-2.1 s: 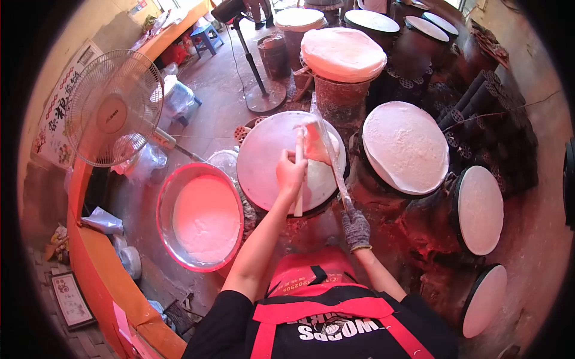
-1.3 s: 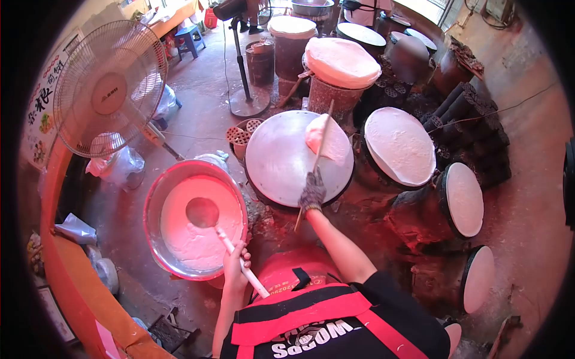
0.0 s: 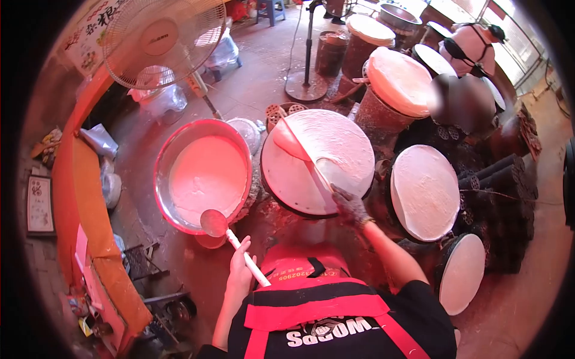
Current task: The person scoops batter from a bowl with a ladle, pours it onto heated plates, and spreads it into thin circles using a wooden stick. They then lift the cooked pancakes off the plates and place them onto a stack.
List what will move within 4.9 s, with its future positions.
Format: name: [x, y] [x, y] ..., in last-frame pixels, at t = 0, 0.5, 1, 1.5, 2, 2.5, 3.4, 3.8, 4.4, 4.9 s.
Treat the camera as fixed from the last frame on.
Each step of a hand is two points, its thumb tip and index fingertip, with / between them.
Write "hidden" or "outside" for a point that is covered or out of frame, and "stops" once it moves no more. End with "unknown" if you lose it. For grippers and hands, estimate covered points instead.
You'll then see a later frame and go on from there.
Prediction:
metal ladle with white handle: [234, 241] [242, 260] [238, 249] [200, 241] [179, 261] [198, 259] [268, 253] [278, 247] [300, 203] [257, 220]
long flat wooden stick: [316, 169] [323, 162] [352, 187] [313, 203] [267, 199] [267, 211] [339, 195] [348, 198] [336, 211] [306, 226]
left hand: [248, 244]/[246, 237] [258, 262]/[254, 254] [252, 254]/[251, 248] [212, 252]/[214, 245] [191, 273]/[193, 265] [209, 269]/[211, 261] [279, 265]/[281, 261] [281, 255]/[284, 256] [306, 206]/[304, 209] [262, 222]/[262, 227]
right hand: [336, 193]/[333, 188] [354, 183]/[348, 182] [361, 214]/[358, 196] [291, 236]/[294, 223] [260, 210]/[264, 204] [275, 226]/[273, 220] [342, 220]/[344, 206] [350, 218]/[352, 210] [332, 242]/[335, 233] [315, 253]/[324, 244]

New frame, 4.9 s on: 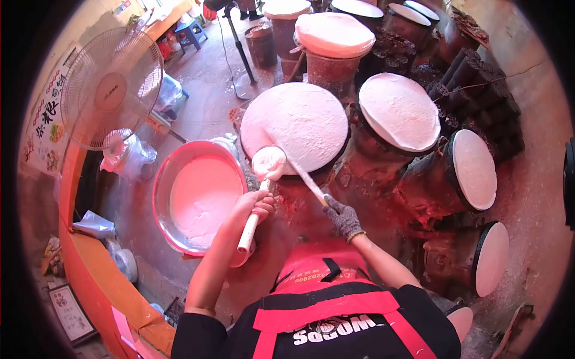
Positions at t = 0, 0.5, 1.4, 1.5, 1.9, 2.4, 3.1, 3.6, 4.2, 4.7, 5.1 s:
metal ladle with white handle: [262, 190] [292, 178] [358, 107] [347, 96] [294, 67] [350, 63] [433, 95] [392, 105] [357, 161] [364, 193] [381, 211]
long flat wooden stick: [310, 183] [335, 135] [421, 9] [410, 5] [374, 34] [412, 66] [440, 138] [444, 144] [434, 134] [436, 135] [430, 121]
thin round pancake: [400, 111] [400, 111] [386, 33] [370, 16] [332, 32] stops
left hand: [267, 190]/[269, 194] [296, 185]/[300, 188] [358, 106]/[362, 109] [348, 96]/[353, 99] [299, 69]/[302, 72] [354, 67]/[356, 71] [430, 101]/[431, 96] [396, 107]/[394, 110] [363, 160]/[364, 166] [366, 184]/[368, 187] [384, 199]/[382, 198]
right hand: [330, 203]/[334, 192] [362, 174]/[365, 162] outside outside [366, 34]/[370, 39] [413, 79]/[411, 84] [438, 163]/[441, 156] [441, 159]/[444, 150] [431, 144]/[430, 140] [433, 142]/[429, 130] [444, 134]/[439, 123]

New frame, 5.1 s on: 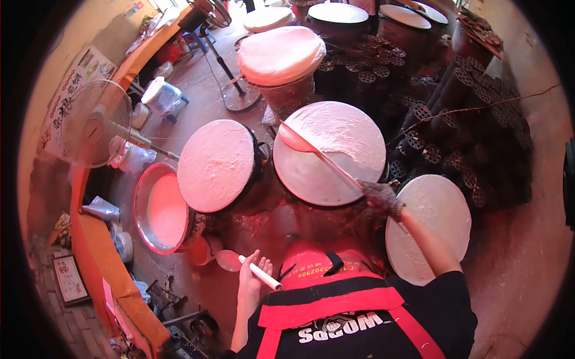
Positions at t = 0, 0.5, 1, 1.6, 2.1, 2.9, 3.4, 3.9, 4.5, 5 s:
metal ladle with white handle: [247, 265] [251, 270] [243, 249] [195, 244] [191, 260] [237, 252] [259, 243] [263, 238] [280, 200] [264, 209]
long flat wooden stick: [341, 172] [346, 163] [373, 190] [297, 186] [286, 208] [319, 214] [345, 187] [362, 208] [348, 211] [357, 208]
left hand: [254, 255]/[257, 252] [258, 262]/[260, 258] [252, 245]/[254, 239] [203, 248]/[207, 239] [197, 260]/[200, 254] [247, 255]/[251, 247] [263, 251]/[266, 246] [264, 245]/[268, 242] [285, 206]/[284, 207] [268, 208]/[270, 214]
right hand: [364, 191]/[357, 176] [370, 178]/[364, 169] [381, 215]/[375, 201] [289, 214]/[293, 207] [283, 221]/[284, 216] [330, 236]/[329, 227] [348, 210]/[351, 198] [350, 225]/[357, 218] [345, 245]/[353, 233] [342, 229]/[348, 218]

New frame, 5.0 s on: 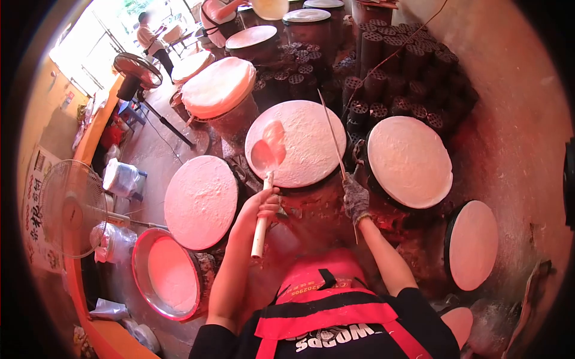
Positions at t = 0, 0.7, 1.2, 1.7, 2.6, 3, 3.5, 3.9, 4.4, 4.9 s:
metal ladle with white handle: [267, 190] [259, 248] [309, 198] [317, 172] [383, 133] [356, 154] [346, 165] [347, 158] [299, 167] [193, 202]
long flat wooden stick: [341, 163] [324, 168] [362, 116] [423, 87] [409, 134] [417, 147] [392, 164] [471, 144] [456, 120] [308, 26]
thin round pancake: [410, 162] [410, 162] [410, 162] [418, 154] [413, 160] [413, 160] [413, 160] [413, 160] [414, 155] [343, 85]
left hand: [270, 188]/[275, 192] [260, 249]/[264, 249] [305, 204]/[314, 202] [317, 179]/[324, 179] [384, 132]/[391, 135] [358, 153]/[363, 156] [346, 167]/[352, 168] [345, 159]/[357, 161] [290, 174]/[305, 170] [192, 207]/[197, 205]
right hand: [339, 188]/[339, 176] [349, 201]/[352, 191] [392, 153]/[396, 156] [431, 132]/[428, 133] [415, 159]/[415, 156] [416, 171]/[417, 164] [401, 199]/[402, 191] [465, 166]/[468, 173] [457, 161]/[458, 167] [289, 71]/[297, 77]

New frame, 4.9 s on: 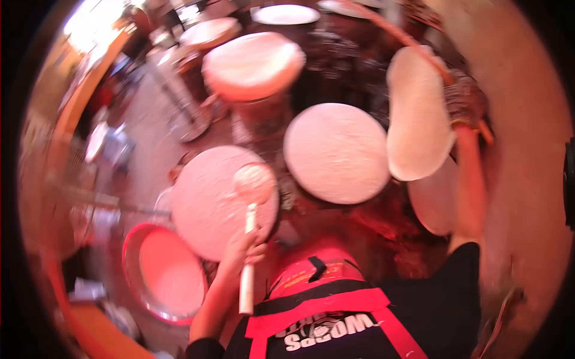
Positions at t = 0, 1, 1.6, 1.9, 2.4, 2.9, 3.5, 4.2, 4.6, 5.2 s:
metal ladle with white handle: [251, 224] [182, 272] [165, 302] [175, 287] [132, 303] [116, 331] [148, 330] [441, 269] [479, 222] [479, 185]
long flat wooden stick: [427, 56] [197, 90] [171, 267] [169, 273] [160, 292] [129, 297] [209, 297] [449, 246] [486, 229] [460, 226]
thin round pancake: [418, 115] [254, 61] stops
left hand: [251, 232]/[256, 229] [184, 266]/[190, 258] [166, 302]/[162, 296] [173, 292]/[175, 291] [128, 303]/[131, 301] [109, 327]/[118, 330] [148, 330]/[155, 327] [432, 277]/[437, 278] [478, 227]/[478, 220] [473, 188]/[475, 187]
right hand: [389, 90]/[393, 98] [219, 80]/[223, 76] [200, 275]/[197, 266] [187, 279]/[177, 270] [201, 298]/[182, 290] [175, 300]/[155, 295] [244, 316]/[230, 309] [437, 290]/[434, 282] [477, 253]/[482, 242] [451, 238]/[458, 232]

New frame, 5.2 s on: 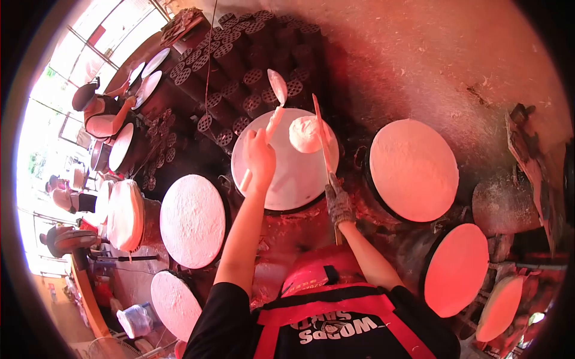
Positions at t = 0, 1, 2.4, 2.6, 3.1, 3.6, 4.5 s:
metal ladle with white handle: [270, 127] [213, 249] [273, 284] [275, 287] [249, 264] [216, 295] [236, 296]
long flat wooden stick: [328, 166] [316, 173] [293, 165] [298, 150] [307, 182] [240, 207] [303, 222]
left hand: [265, 142]/[266, 139] [224, 248]/[224, 256] [284, 274]/[278, 269] [289, 279]/[282, 274] [264, 264]/[264, 256] [230, 300]/[232, 290] [252, 304]/[251, 291]
right hand: [330, 188]/[334, 174] [316, 188]/[318, 180] [334, 167]/[319, 164] [322, 162]/[307, 156] [337, 206]/[329, 193] [244, 219]/[241, 221] [312, 236]/[309, 232]

